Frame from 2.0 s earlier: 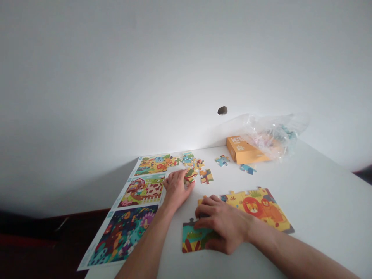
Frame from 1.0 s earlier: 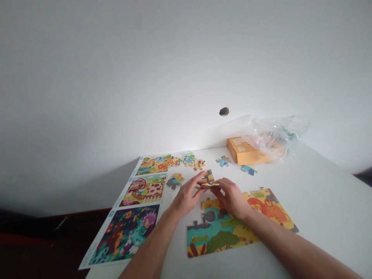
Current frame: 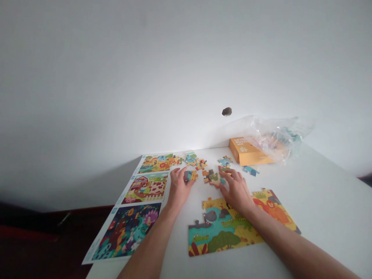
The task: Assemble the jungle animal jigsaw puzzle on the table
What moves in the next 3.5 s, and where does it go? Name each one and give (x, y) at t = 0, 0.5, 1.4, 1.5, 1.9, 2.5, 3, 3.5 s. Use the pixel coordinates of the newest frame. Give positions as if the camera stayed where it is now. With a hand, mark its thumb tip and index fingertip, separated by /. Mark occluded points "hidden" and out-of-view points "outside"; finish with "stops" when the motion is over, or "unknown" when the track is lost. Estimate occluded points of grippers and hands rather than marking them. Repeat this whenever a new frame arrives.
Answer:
yellow and blue hippo puzzle piece: (191, 176) (199, 177) (208, 183) (208, 182) (209, 184) (195, 175) (198, 177) (208, 188)
left hand: (191, 181)/(188, 168) (201, 182)/(200, 169) (208, 186)/(203, 190) (208, 186)/(201, 190) (207, 187)/(207, 180) (194, 175)/(192, 171) (195, 176)/(193, 173) (206, 191)/(207, 177)
right hand: (222, 184)/(219, 175) (215, 189)/(215, 172) (214, 189)/(212, 179) (215, 186)/(213, 181) (217, 183)/(214, 181) (209, 247)/(200, 223) (203, 229)/(205, 211) (209, 199)/(210, 179)

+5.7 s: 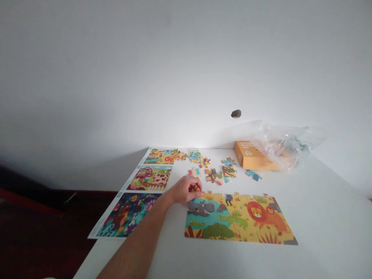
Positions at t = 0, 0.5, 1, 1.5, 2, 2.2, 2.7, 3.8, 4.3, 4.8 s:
left hand: (202, 195)/(201, 194) (201, 195)/(200, 193) (200, 195)/(200, 193) (199, 194)/(198, 194) (199, 199)/(200, 193) (200, 210)/(202, 193) (205, 215)/(202, 193) (198, 192)/(198, 193) (197, 190)/(202, 192) (194, 189)/(203, 193)

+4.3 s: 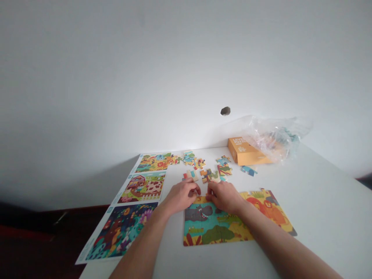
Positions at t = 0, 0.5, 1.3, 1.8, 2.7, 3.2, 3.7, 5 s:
partly assembled jungle puzzle: (236, 217) (231, 216) (214, 212) (213, 211) (209, 219) stops
yellow and blue hippo puzzle piece: (194, 209) (190, 208) (177, 206) (176, 207) (173, 213) stops
left hand: (193, 194)/(198, 195) (190, 193)/(200, 196) (179, 191)/(193, 190) (178, 193)/(192, 189) (177, 195)/(188, 193) (177, 196)/(189, 195) (178, 196)/(189, 195) (182, 184)/(191, 182)
right hand: (209, 196)/(211, 195) (208, 196)/(211, 194) (210, 190)/(210, 188) (233, 184)/(230, 184) (247, 186)/(244, 187) (242, 186)/(242, 187) (241, 185)/(242, 187) (229, 182)/(224, 180)

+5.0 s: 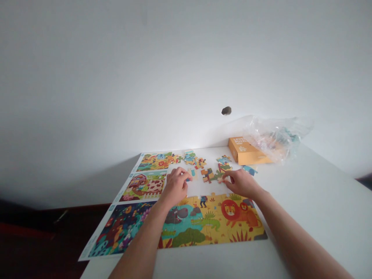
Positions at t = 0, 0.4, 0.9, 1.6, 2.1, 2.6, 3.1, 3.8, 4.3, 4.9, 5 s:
pink, cream and teal puzzle piece: (190, 174) (190, 174) (188, 176) (206, 182) (210, 185) stops
left hand: (183, 183)/(191, 181) (188, 180)/(191, 175) (188, 181)/(189, 173) (202, 183)/(203, 178) (206, 193)/(204, 184) (205, 195)/(203, 188) (205, 196)/(202, 191) (204, 197)/(201, 191) (204, 197)/(202, 190) stops
right hand: (229, 181)/(224, 179) (223, 178)/(219, 173) (224, 175)/(220, 171) (211, 179)/(221, 187) (214, 176)/(221, 185) (212, 178)/(221, 186) stops

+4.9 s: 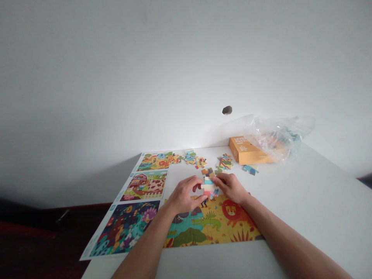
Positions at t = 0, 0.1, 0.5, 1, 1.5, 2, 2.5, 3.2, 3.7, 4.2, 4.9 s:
green and brown puzzle piece: (226, 163) (226, 163) (226, 163) (226, 163) (226, 163) (226, 163) (226, 163) (226, 163) (228, 163) (221, 171) (221, 171)
pink, cream and teal puzzle piece: (210, 187) (210, 187) (209, 186) (208, 185) (206, 183) (186, 173) (195, 175) (197, 177) stops
left hand: (204, 195)/(203, 188) (204, 195)/(203, 187) (203, 194)/(203, 186) (203, 192)/(203, 183) (201, 186)/(206, 175) (185, 173)/(184, 166) (188, 175)/(186, 166) (194, 181)/(198, 173) (197, 182)/(200, 177) stops
right hand: (213, 178)/(221, 188) (213, 178)/(221, 187) (213, 178)/(219, 188) (213, 178)/(218, 188) (213, 180)/(217, 188) (213, 182)/(211, 184) (213, 188)/(206, 182) (217, 181)/(212, 174) (225, 174)/(227, 164) (224, 175)/(223, 165) (222, 175)/(220, 167)

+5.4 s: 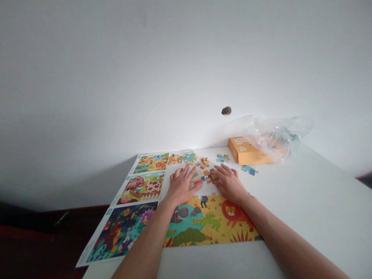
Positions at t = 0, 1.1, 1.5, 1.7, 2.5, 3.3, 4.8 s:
orange and blue puzzle piece: (209, 176) (209, 174) (211, 172) (213, 171) (213, 170) (213, 170) (216, 170)
light blue patterned puzzle piece: (189, 159) (186, 162) (185, 164) (185, 164) (185, 167) (185, 168) (185, 174)
left hand: (199, 184)/(197, 167) (195, 178)/(191, 166) (184, 174)/(183, 172) (183, 173)/(184, 175) (184, 174)/(182, 177) (184, 175)/(179, 170) (184, 173)/(182, 170)
right hand: (218, 181)/(211, 173) (212, 196)/(201, 186) (211, 192)/(204, 185) (212, 190)/(205, 183) (212, 190)/(205, 183) (212, 191)/(205, 182) (218, 177)/(213, 171)

